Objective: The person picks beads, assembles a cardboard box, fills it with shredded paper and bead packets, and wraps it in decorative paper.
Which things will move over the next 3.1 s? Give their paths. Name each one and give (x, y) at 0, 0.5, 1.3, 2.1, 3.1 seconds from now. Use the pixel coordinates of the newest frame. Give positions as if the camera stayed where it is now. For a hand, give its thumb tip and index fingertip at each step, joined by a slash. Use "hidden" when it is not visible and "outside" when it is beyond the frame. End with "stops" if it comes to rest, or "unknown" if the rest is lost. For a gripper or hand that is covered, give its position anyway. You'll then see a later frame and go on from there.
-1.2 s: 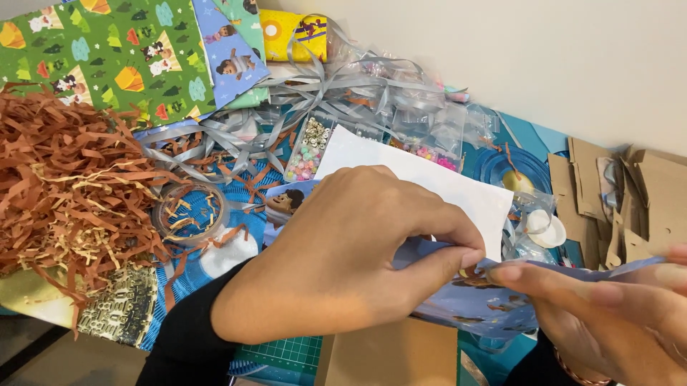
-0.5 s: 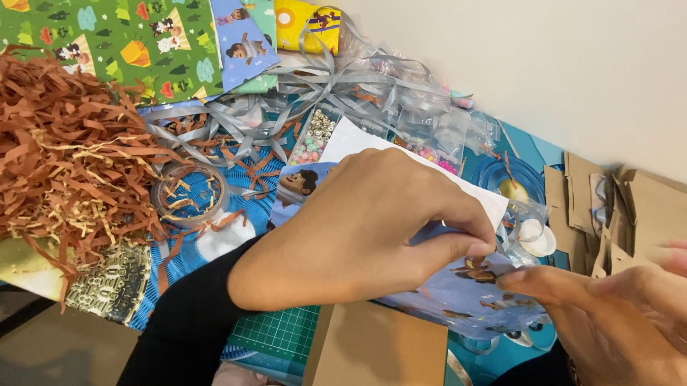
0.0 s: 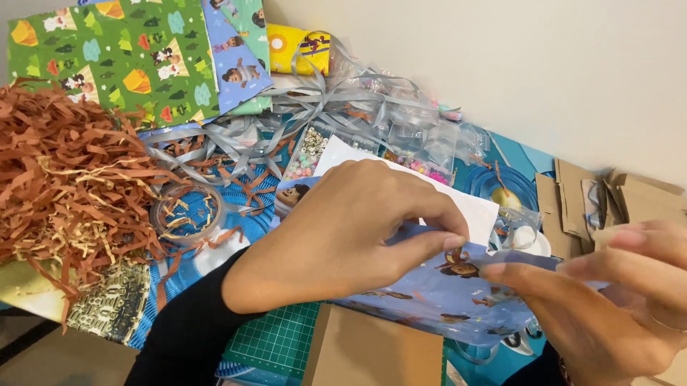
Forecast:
blue cartoon-print wrapping paper: (429, 281) (444, 274) (422, 273) (424, 279) (427, 267)
left hand: (456, 239)/(460, 249) (457, 237)/(457, 247) (465, 230)/(464, 238) (489, 218)/(495, 238) (451, 261)/(450, 259)
right hand: (506, 266)/(509, 258) (553, 250)/(537, 215) (484, 241)/(481, 251) (493, 256)/(489, 261) (487, 260)/(479, 270)

